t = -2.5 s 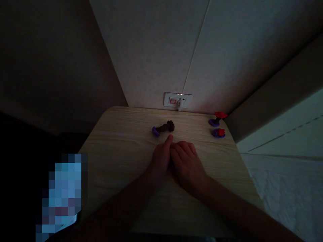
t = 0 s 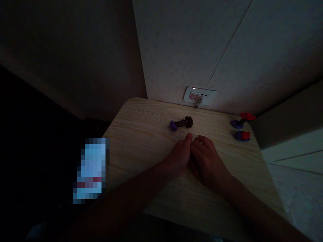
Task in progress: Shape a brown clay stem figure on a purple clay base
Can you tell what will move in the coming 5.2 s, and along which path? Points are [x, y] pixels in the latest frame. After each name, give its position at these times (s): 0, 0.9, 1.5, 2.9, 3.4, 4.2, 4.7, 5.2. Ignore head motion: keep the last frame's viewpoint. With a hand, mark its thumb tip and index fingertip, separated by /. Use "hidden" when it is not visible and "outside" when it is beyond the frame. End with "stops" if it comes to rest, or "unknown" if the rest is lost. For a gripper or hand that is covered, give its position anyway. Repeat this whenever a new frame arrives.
dark clay lump: hidden hidden hidden [188, 153] [187, 149] [187, 144] [186, 140] hidden
right hand: [189, 155]/[184, 153] [189, 156]/[182, 150] [187, 153]/[185, 151] [189, 157]/[186, 147] [215, 143]/[210, 138] [209, 151]/[209, 153] [184, 150]/[183, 149] [181, 151]/[181, 131]

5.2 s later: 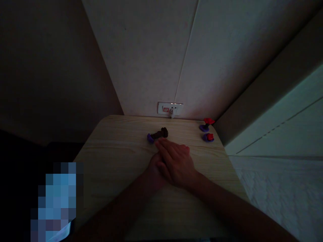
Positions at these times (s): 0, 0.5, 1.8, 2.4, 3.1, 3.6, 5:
dark clay lump: hidden hidden [191, 143] [190, 140] [188, 141] [189, 141] [184, 145]
brown clay stem: [160, 134] [160, 134] [160, 134] [159, 134] [178, 148] stops
purple clay base: [150, 138] [150, 138] [150, 138] [158, 146] [167, 156] [172, 159] hidden
right hand: [158, 162]/[156, 143] [167, 156]/[174, 162] [188, 133]/[189, 139] [188, 129]/[189, 137] [188, 127]/[188, 138] [190, 127]/[184, 136] [184, 133]/[179, 137]

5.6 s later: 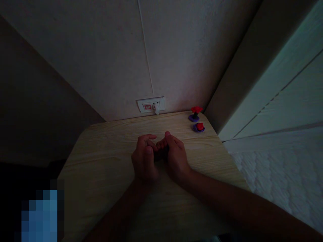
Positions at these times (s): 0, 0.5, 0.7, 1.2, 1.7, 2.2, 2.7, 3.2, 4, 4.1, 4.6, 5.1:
dark clay lump: [166, 152] [169, 146] [171, 147] [171, 145] [172, 148] [169, 149] [172, 145] [171, 146] [147, 135] [145, 134] [141, 132] [146, 134]
brown clay stem: [159, 155] [161, 155] [162, 154] [162, 153] [162, 153] [162, 155] [163, 152] [161, 153] [146, 147] [144, 147] [140, 145] [144, 146]
left hand: [148, 146]/[156, 138] [169, 154]/[164, 140] [172, 155]/[168, 139] [173, 153]/[170, 140] [172, 153]/[173, 143] [170, 152]/[173, 146] [171, 152]/[170, 139] [171, 153]/[168, 138] [149, 140]/[147, 134] [145, 139]/[146, 136] [140, 137]/[143, 136] [144, 138]/[147, 135]
right hand: [166, 130]/[164, 145] [165, 132]/[165, 141] [166, 134]/[165, 131] [169, 128]/[157, 132] [167, 135]/[158, 132] [165, 135]/[156, 133] [171, 128]/[155, 131] [174, 127]/[159, 131] [170, 137]/[166, 132] [167, 141]/[166, 134] [158, 156]/[156, 158] [159, 140]/[160, 141]

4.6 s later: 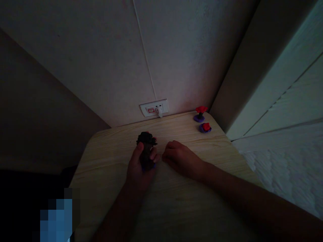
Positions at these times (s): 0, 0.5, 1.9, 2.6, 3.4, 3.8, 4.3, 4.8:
dark clay lump: [146, 137] [151, 139] [154, 142] [156, 145] [159, 144] [160, 143] [167, 134] [171, 131]
brown clay stem: [146, 151] [150, 151] [153, 156] [153, 159] [154, 158] [157, 153] [163, 142] [167, 138]
purple clay base: [148, 167] [151, 168] [152, 171] [152, 174] [151, 175] [149, 173] [152, 152] [149, 150]
left hand: [145, 143]/[149, 141] [150, 143]/[152, 139] [157, 147]/[159, 144] [156, 145]/[159, 147] [156, 142]/[164, 146] [162, 151]/[164, 149] [164, 153]/[164, 144] [156, 151]/[156, 144]
right hand: [165, 159]/[163, 162] [164, 144]/[165, 145] [165, 151]/[155, 140] [164, 151]/[157, 147] [159, 157]/[158, 141] [161, 151]/[162, 140] [167, 139]/[169, 133] [169, 134]/[173, 131]

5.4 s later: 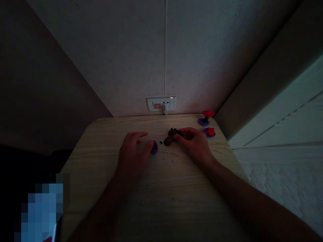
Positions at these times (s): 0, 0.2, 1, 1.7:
dark clay lump: [174, 132] [172, 135] [167, 139] [164, 143]
brown clay stem: [170, 139] [168, 141] [162, 148] [161, 151]
left hand: [153, 142]/[149, 135] [169, 151]/[164, 137] [166, 151]/[167, 146] [164, 152]/[168, 147]
right hand: [173, 135]/[177, 133] [171, 138]/[175, 135] [169, 147]/[170, 140] [167, 150]/[166, 145]

